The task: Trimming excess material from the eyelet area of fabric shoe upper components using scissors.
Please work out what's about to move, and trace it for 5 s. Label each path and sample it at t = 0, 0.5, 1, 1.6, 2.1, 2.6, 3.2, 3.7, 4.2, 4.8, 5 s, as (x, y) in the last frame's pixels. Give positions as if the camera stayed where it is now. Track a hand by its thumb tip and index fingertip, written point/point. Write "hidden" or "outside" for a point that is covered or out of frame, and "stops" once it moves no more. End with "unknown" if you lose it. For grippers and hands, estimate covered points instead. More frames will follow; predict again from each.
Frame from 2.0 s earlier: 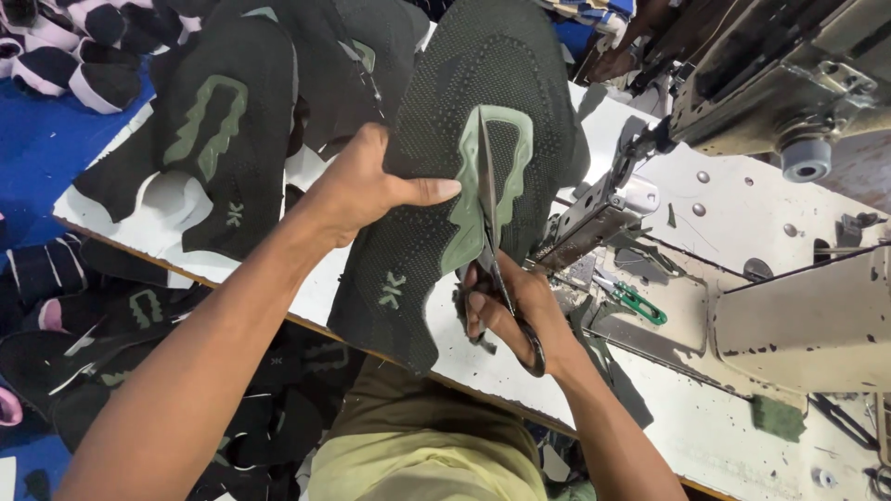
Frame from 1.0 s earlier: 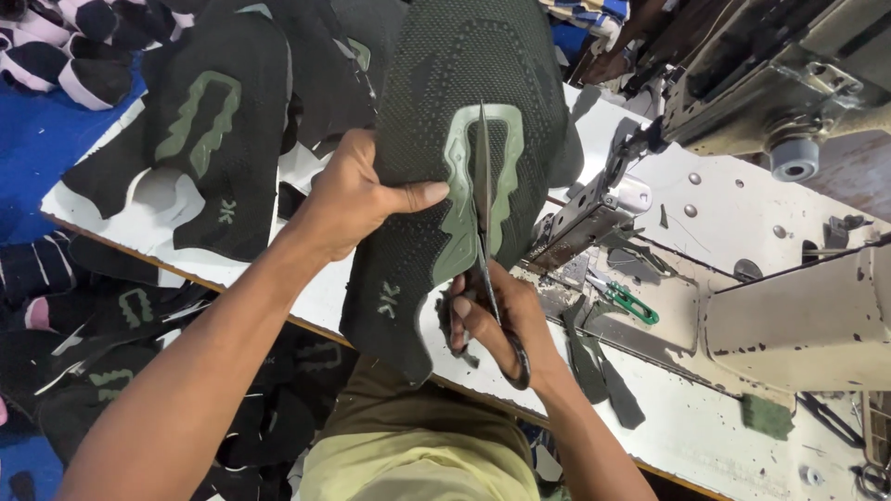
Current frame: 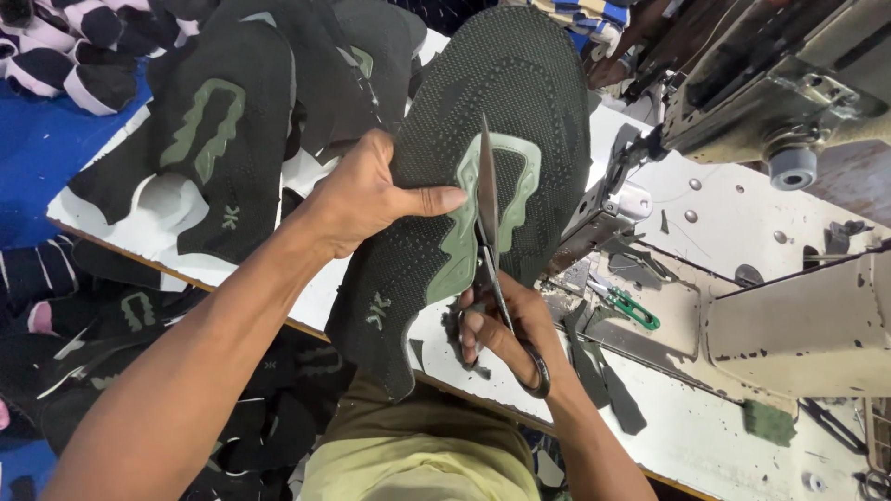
large metal scissors: (487, 264) (488, 262) (481, 260) (487, 248) (482, 255) (480, 245) (474, 226) (457, 217) (454, 158) (456, 168) (452, 160)
dark green knit shoe upper: (471, 195) (469, 192) (462, 196) (472, 183) (466, 194) (461, 204) (449, 212) (448, 215) (459, 204) (470, 214) (468, 209)
left hand: (457, 204)/(453, 191) (461, 203)/(459, 184) (453, 193)/(451, 175) (455, 172)/(459, 151) (452, 175)/(456, 156) (456, 192)/(462, 168) (447, 189)/(453, 151) (425, 186)/(427, 143) (420, 181)/(420, 131) (405, 190)/(402, 168) (404, 178)/(402, 162)
right hand: (464, 315)/(466, 308) (474, 307)/(463, 291) (454, 309)/(441, 276) (453, 306)/(449, 280) (472, 305)/(462, 294) (465, 304)/(450, 271) (446, 302)/(441, 225) (427, 291)/(427, 228) (423, 289)/(415, 279) (415, 284)/(405, 289) (430, 275)/(422, 272)

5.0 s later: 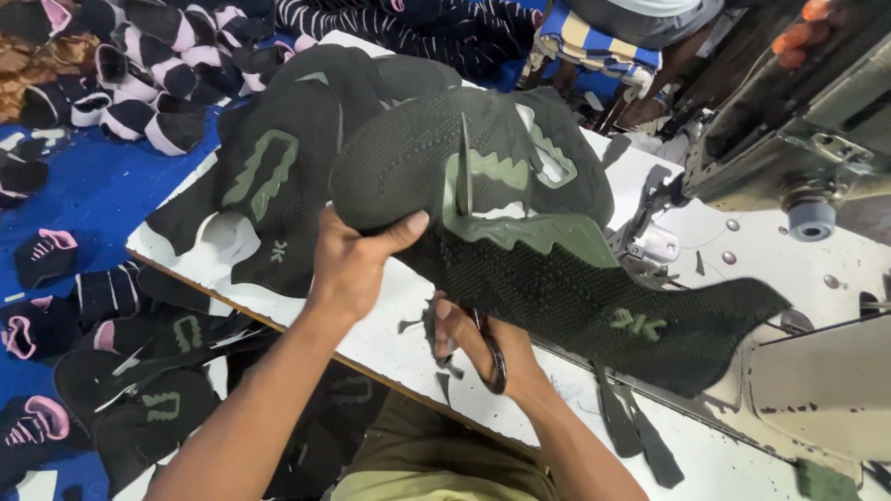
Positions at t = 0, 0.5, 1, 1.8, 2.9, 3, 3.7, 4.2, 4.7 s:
large metal scissors: (465, 202) (469, 246) (473, 240) (457, 231) (456, 233) (467, 227) (467, 238) (477, 248) (472, 245)
dark green knit shoe upper: (480, 248) (468, 278) (470, 267) (458, 258) (451, 214) (460, 209) (452, 206) (453, 220) (455, 216)
left hand: (420, 220)/(419, 206) (412, 237)/(423, 202) (418, 244)/(436, 206) (429, 240)/(436, 201) (435, 217)/(428, 181) (442, 219)/(434, 186) (429, 213)/(424, 196) (444, 219)/(438, 201) (433, 212)/(431, 203)
right hand: (446, 310)/(438, 308) (447, 341)/(444, 350) (439, 333)/(433, 337) (421, 331)/(419, 337) (433, 340)/(426, 324) (428, 333)/(422, 329) (436, 339)/(435, 352) (491, 352)/(486, 350) (484, 337)/(475, 330)

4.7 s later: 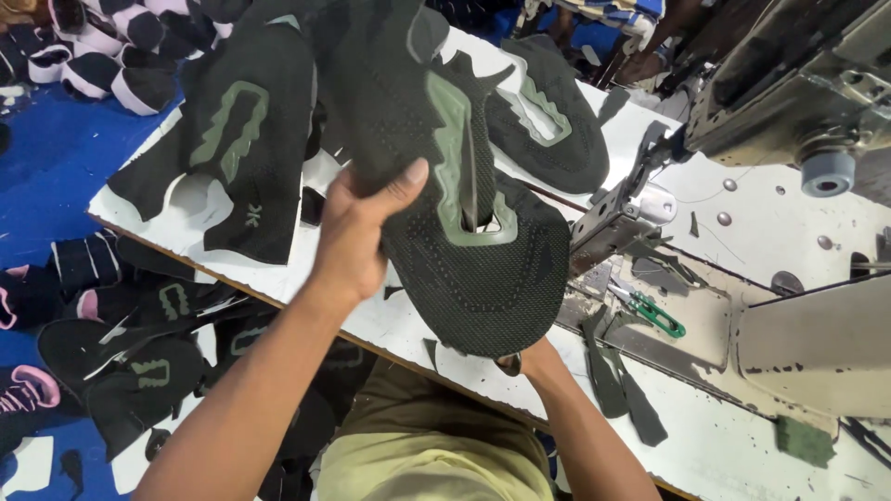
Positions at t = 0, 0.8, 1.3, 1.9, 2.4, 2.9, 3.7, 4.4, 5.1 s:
large metal scissors: (469, 212) (481, 210) (482, 238) (487, 240) (491, 221) (494, 232) (523, 311) (542, 282) (530, 286)
dark green knit shoe upper: (448, 181) (454, 189) (457, 215) (461, 219) (465, 213) (461, 218) (421, 108) (459, 232) (454, 99)
left hand: (425, 177)/(422, 166) (434, 185)/(430, 171) (436, 195)/(434, 169) (433, 202)/(435, 181) (437, 199)/(427, 163) (435, 200)/(431, 161) (388, 59)/(379, 22) (488, 194)/(486, 153) (478, 88)/(447, 50)
right hand: (480, 307)/(470, 299) (445, 301)/(439, 304) (470, 273)/(467, 277) (469, 268)/(468, 275) (478, 289)/(479, 296) (458, 290)/(462, 303) (513, 330)/(509, 339) (525, 332)/(522, 326) (508, 315)/(507, 316)

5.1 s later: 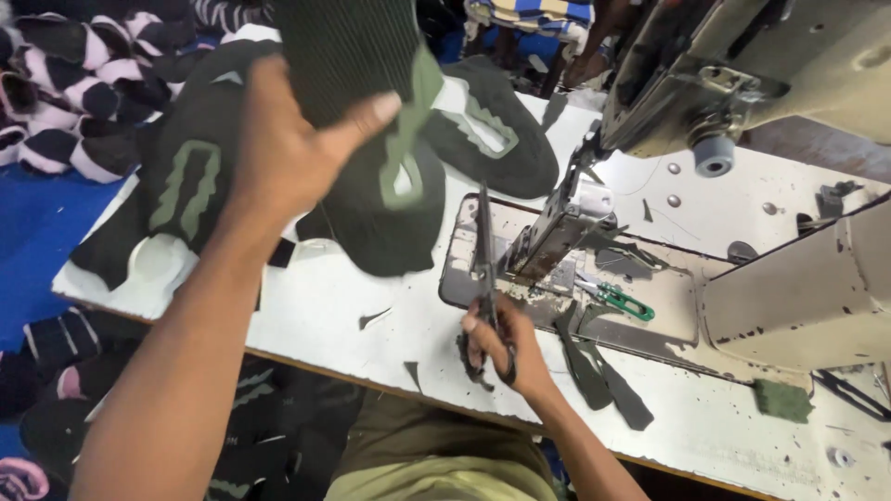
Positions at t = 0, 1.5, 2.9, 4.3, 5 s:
large metal scissors: (486, 285) (476, 303) (462, 331) (458, 269) (469, 279)
dark green knit shoe upper: (188, 192) (187, 218) (356, 236) (358, 212) (371, 211)
left hand: (392, 112)/(360, 82) (186, 190)/(130, 169) (369, 278)/(363, 246) (388, 270)/(388, 256) (395, 275)/(393, 255)
right hand: (468, 316)/(470, 318) (457, 329)/(457, 330) (455, 388)/(442, 377) (440, 364)/(441, 333) (433, 369)/(433, 345)

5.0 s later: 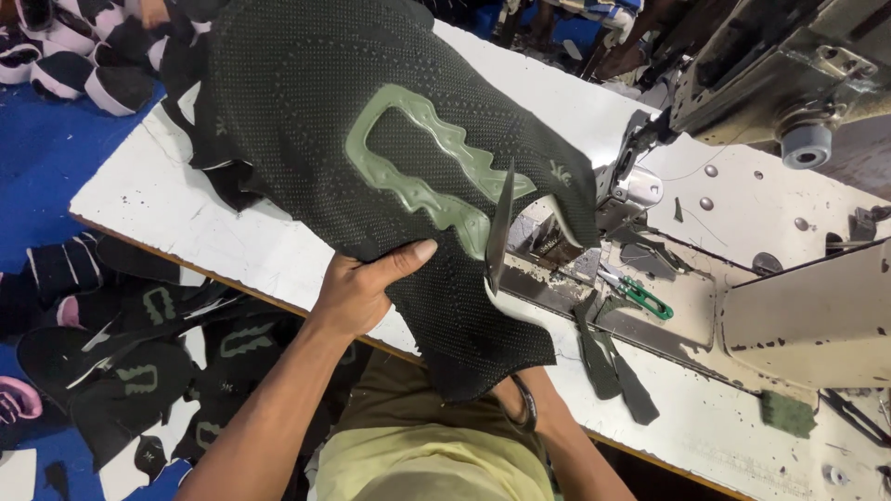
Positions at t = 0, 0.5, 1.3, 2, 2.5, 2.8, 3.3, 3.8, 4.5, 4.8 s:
large metal scissors: (497, 264) (497, 285) (507, 290) (496, 294) (484, 287) (474, 286) (475, 284) (476, 280) (466, 280) (464, 275)
dark green knit shoe upper: (404, 178) (414, 169) (447, 185) (452, 195) (438, 202) (424, 211) (436, 217) (435, 213) (428, 206) (429, 208)
left hand: (423, 249)/(424, 227) (411, 235)/(418, 216) (430, 247)/(442, 227) (431, 222)/(439, 184) (419, 231)/(436, 182) (421, 212)/(412, 160) (422, 211)/(427, 163) (427, 214)/(434, 179) (418, 205)/(420, 169) (415, 201)/(417, 161)
right hand: (447, 353)/(449, 328) (485, 357)/(473, 342) (507, 359)/(491, 334) (482, 350)/(477, 344) (475, 344)/(469, 338) (469, 345)/(462, 341) (463, 337)/(461, 331) (452, 326)/(450, 320) (444, 325)/(438, 315) (448, 325)/(446, 318)

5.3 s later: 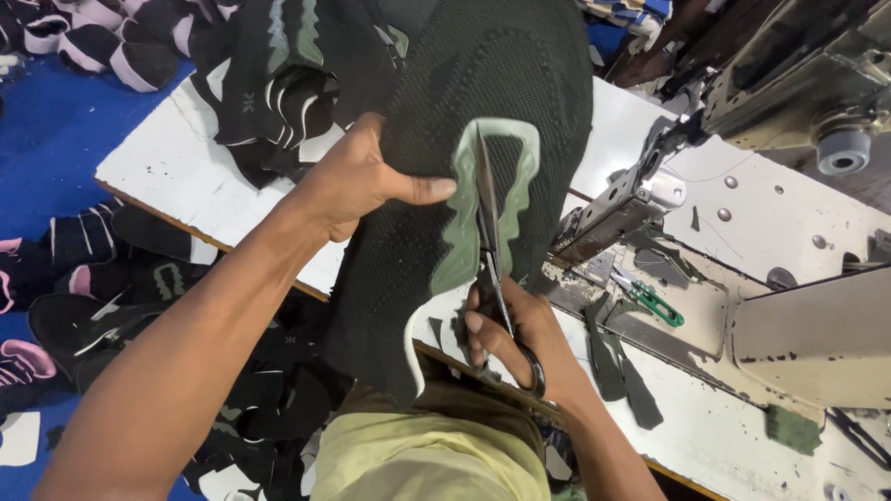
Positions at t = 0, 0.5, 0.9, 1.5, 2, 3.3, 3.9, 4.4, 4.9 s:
large metal scissors: (490, 264) (501, 259) (499, 256) (503, 257) (505, 246) (480, 163) (468, 196) (470, 204) (441, 219)
dark green knit shoe upper: (462, 202) (476, 210) (476, 214) (481, 221) (486, 221) (492, 202) (490, 218) (482, 231) (452, 229)
left hand: (446, 192)/(426, 135) (465, 207)/(454, 147) (466, 187)/(472, 158) (469, 197)/(478, 165) (470, 199)/(473, 161) (435, 185)/(434, 124) (367, 160)/(371, 106) (394, 203)/(401, 147) (398, 206)/(406, 148)
right hand: (475, 315)/(473, 310) (480, 308)/(474, 303) (464, 309)/(459, 284) (479, 314)/(469, 297) (475, 289)/(484, 233) (433, 264)/(429, 269) (464, 289)/(458, 300) (443, 302)/(430, 305) (438, 314)/(433, 309)

